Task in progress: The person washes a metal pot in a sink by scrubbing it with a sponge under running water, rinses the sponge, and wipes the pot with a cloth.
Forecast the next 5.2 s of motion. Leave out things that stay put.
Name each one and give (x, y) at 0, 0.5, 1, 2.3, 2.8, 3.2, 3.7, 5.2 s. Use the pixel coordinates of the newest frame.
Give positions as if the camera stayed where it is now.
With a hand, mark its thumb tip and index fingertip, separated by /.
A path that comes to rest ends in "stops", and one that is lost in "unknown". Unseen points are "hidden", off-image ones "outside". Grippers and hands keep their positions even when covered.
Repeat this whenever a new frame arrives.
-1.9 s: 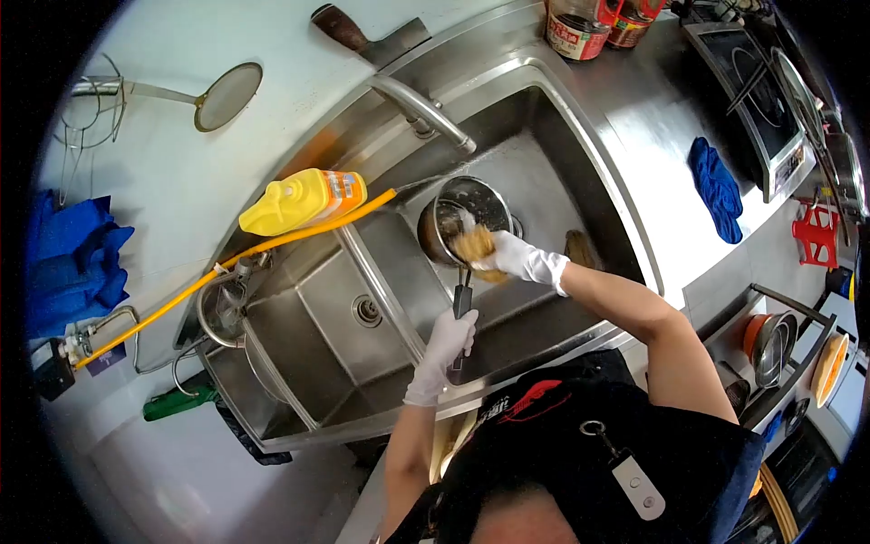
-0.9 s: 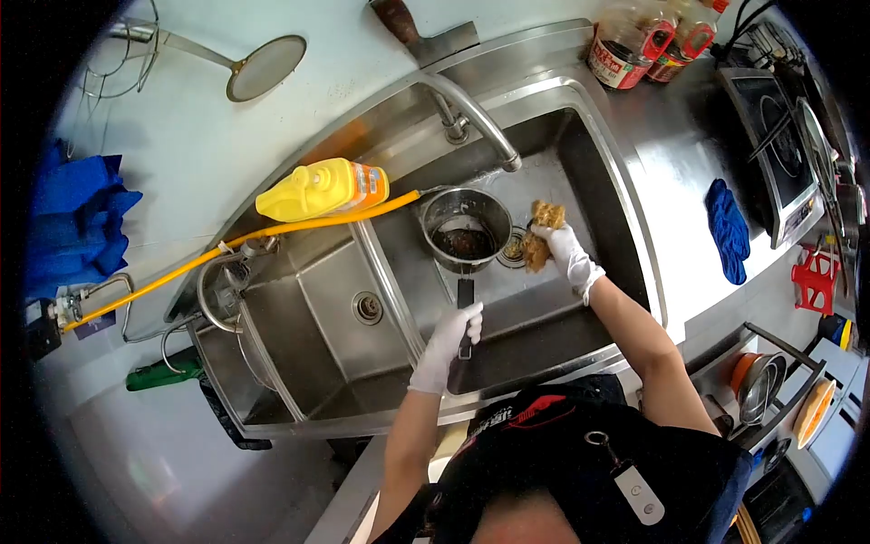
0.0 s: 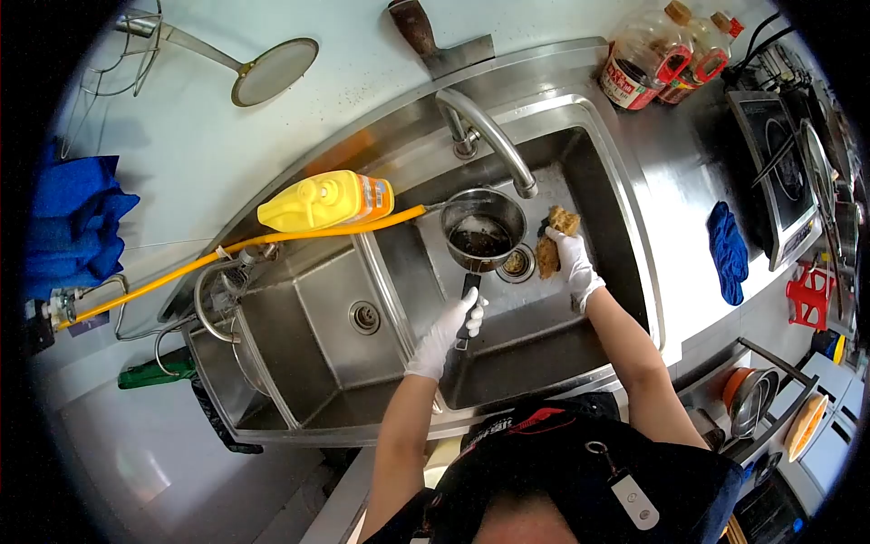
steel saucepan with black handle: (483, 228) (481, 225) (484, 235) (464, 221) (478, 231) (484, 231) (510, 231) (470, 222)
tan loofah sponge with steel wool: (556, 238) (560, 251) (538, 266) (576, 268) (575, 277) (579, 279) (578, 289) (554, 257)
left hand: (474, 288)/(484, 303) (480, 301)/(485, 315) (453, 275)/(488, 299) (462, 306)/(463, 320) (472, 316)/(467, 327) (459, 298)/(474, 321) (475, 298)/(488, 318) (489, 304)/(484, 314)
right hand: (548, 227)/(548, 225) (552, 243)/(553, 243) (535, 251)/(529, 253) (578, 252)/(571, 256) (576, 266)/(571, 271) (580, 267)/(577, 269) (581, 276)/(576, 277) (555, 252)/(565, 240)

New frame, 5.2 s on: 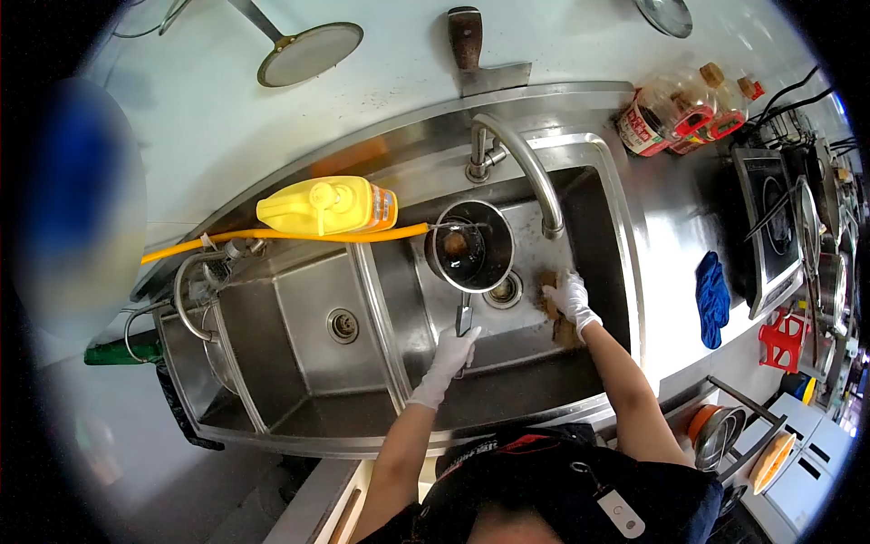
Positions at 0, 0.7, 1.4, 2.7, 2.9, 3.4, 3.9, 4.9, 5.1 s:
steel saucepan with black handle: (470, 246) (463, 255) (478, 254) (483, 258) (509, 253) (478, 264) (443, 281) (461, 292) (472, 298)
tan loofah sponge with steel wool: (551, 291) (533, 293) (533, 293) (533, 293) (533, 293) (533, 293) (534, 267) (515, 263) (498, 301)
left hand: (480, 330)/(474, 339) (484, 330)/(480, 339) (486, 337)/(480, 346) (468, 319)/(459, 311) (491, 322)/(486, 319) (474, 312)/(481, 319) (469, 342)/(456, 341) (473, 357)/(469, 362) (482, 365)/(477, 369)
right hand: (547, 284)/(558, 273) (470, 226)/(464, 222) (511, 234)/(518, 228) (520, 251)/(525, 244) (534, 241)/(541, 232) (541, 259)/(546, 255) (527, 289)/(530, 274) (516, 258)/(504, 254) (477, 303)/(472, 289)

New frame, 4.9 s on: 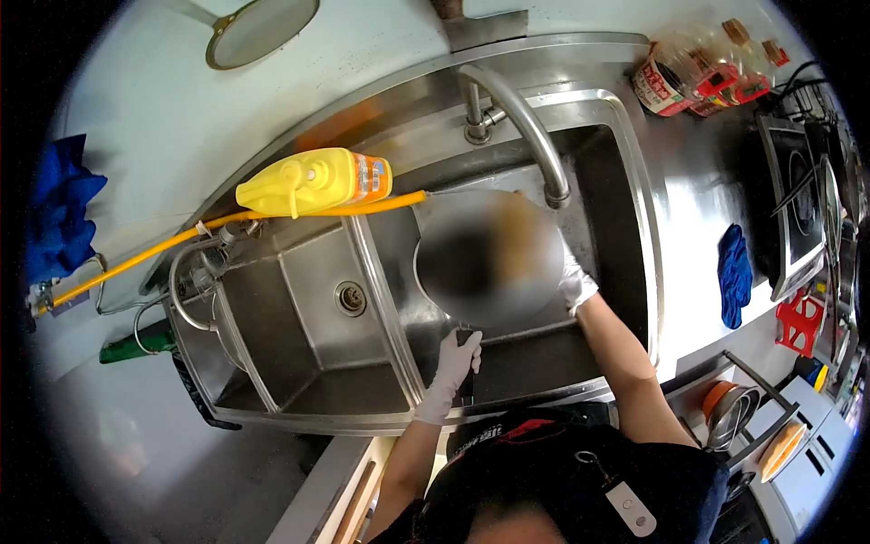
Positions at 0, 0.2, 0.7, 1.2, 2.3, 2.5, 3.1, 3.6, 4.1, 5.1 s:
steel saucepan with black handle: (465, 262) (477, 269) (502, 275) (506, 263) (509, 263) (509, 264) (512, 259) (507, 262) stops
tan loofah sponge with steel wool: (513, 238) (486, 278) (486, 302) (476, 268) (481, 273) (487, 283) (494, 241) (480, 271) (476, 272) (530, 247)
left hand: (480, 333)/(475, 338) (488, 341)/(483, 345) (502, 356)/(500, 361) (510, 346)/(498, 361) (514, 341)/(501, 355) (510, 344)/(499, 357) (518, 342)/(505, 352) (511, 345)/(498, 357) (509, 343)/(496, 355) (501, 347)/(493, 351)
right hand: (524, 225)/(511, 221) (482, 274)/(478, 260) (477, 319)/(468, 307) (461, 273)/(459, 263) (471, 283)/(466, 280) (480, 296)/(470, 288) (476, 235)/(476, 231) (466, 280)/(463, 271) (466, 278)/(461, 272) (502, 265)/(502, 262)

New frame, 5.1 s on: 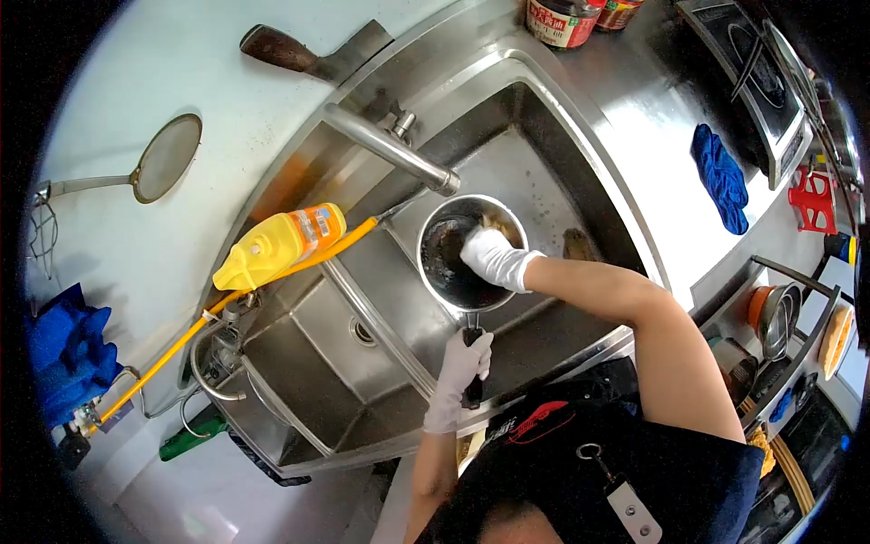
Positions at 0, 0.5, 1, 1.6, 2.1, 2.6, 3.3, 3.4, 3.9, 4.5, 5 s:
steel saucepan with black handle: (472, 254) (437, 265) (455, 263) (472, 272) (476, 277) (493, 271) (492, 269) (487, 264) (458, 273) (444, 264) (460, 266)
tan loofah sponge with steel wool: (489, 230) (469, 249) (471, 300) (475, 303) (490, 244) (474, 247) (466, 279) (455, 251) (457, 237) (490, 235) (462, 238)
left hand: (492, 336)/(486, 341) (468, 337)/(465, 345) (484, 336)/(478, 350) (495, 347)/(491, 355) (491, 348)/(486, 353) (511, 343)/(502, 355) (509, 343)/(500, 358) (511, 341)/(501, 358) (487, 336)/(481, 345) (424, 302)/(435, 310) (448, 308)/(456, 325)
right hand: (473, 256)/(474, 253) (486, 294)/(468, 282) (478, 323)/(461, 306) (473, 309)/(467, 302) (520, 273)/(502, 261) (465, 249)/(459, 251) (460, 282)/(460, 281) (450, 242)/(447, 248) (456, 260)/(444, 231) (476, 244)/(479, 217) (458, 246)/(459, 237)

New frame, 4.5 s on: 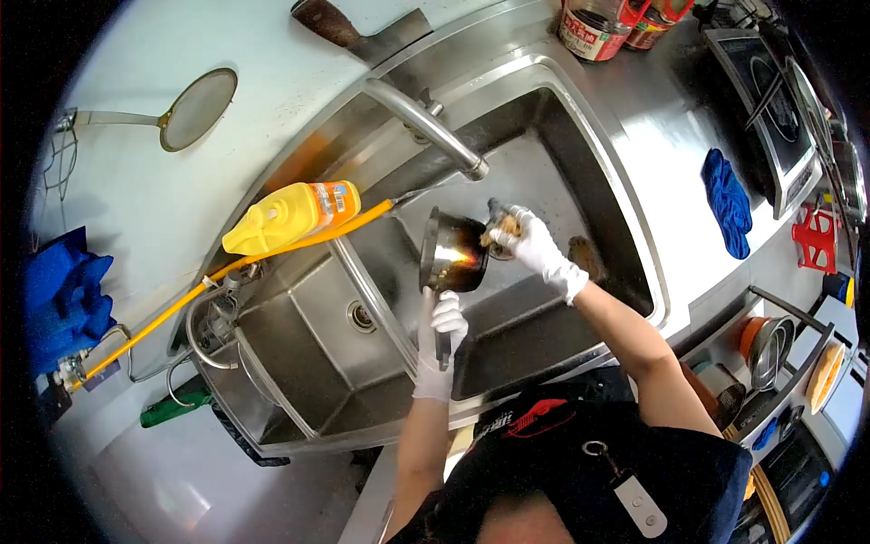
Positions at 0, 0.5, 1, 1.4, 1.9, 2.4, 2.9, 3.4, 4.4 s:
steel saucepan with black handle: (454, 253) (470, 256) (448, 250) (445, 250) (453, 247) (472, 246) (472, 244) (456, 217) (464, 203)
tan loofah sponge with steel wool: (502, 230) (474, 230) (504, 248) (484, 236) (454, 218) (463, 239) (474, 226) (528, 187) (542, 256)
left hand: (430, 288)/(441, 297) (453, 297)/(460, 313) (466, 305)/(479, 325) (461, 320)/(460, 334) (444, 320)/(438, 320) (460, 302)/(457, 296) (463, 301)/(452, 308) (472, 280)/(464, 293) (451, 261)/(458, 258)
right hand: (487, 237)/(493, 212) (470, 238)/(471, 229) (488, 237)/(491, 231) (486, 220)/(481, 213) (464, 276)/(442, 251) (467, 285)/(449, 265) (482, 261)/(465, 254) (512, 188)/(525, 174) (530, 250)/(534, 235)

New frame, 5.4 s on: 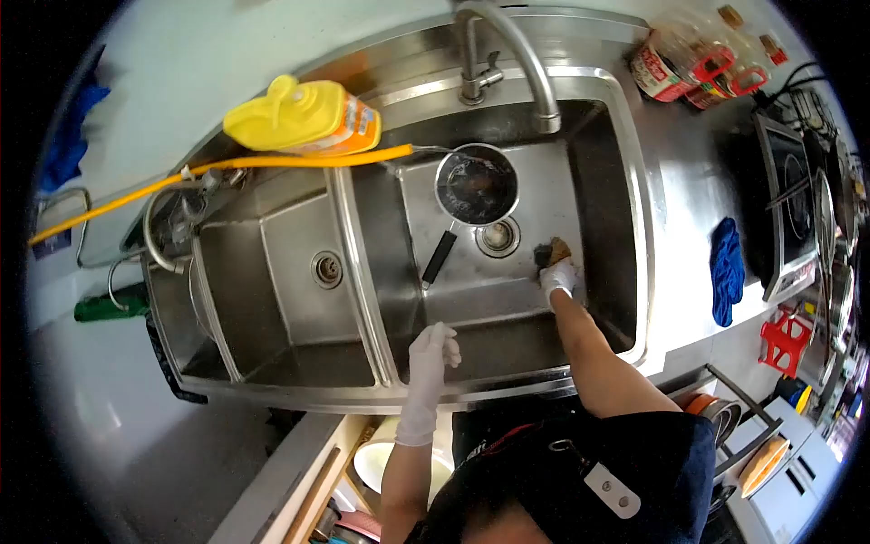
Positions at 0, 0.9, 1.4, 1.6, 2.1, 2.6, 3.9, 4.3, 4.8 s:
tan loofah sponge with steel wool: (552, 253) (313, 315) (242, 274) (254, 266) (249, 265) (249, 264) (254, 264) (235, 267) (251, 262)
flat brown scouring pad: (560, 252) (197, 382) (152, 321) (166, 307) (171, 299) hidden hidden hidden hidden
left hand: (439, 326)/(452, 336) (295, 315)/(297, 301) (232, 285)/(234, 271) (244, 278)/(244, 264) (248, 275)/(256, 265) (234, 263)/(253, 253) (230, 259)/(247, 245) (222, 261)/(238, 251) (240, 247)/(251, 239)
right hand: (542, 271)/(569, 263) (391, 306)/(402, 274) (229, 183)/(223, 170) (260, 200)/(245, 191) (234, 261)/(243, 254) (234, 262)/(234, 252) (242, 241)/(251, 251) (230, 274)/(234, 264) (239, 265)/(235, 241)

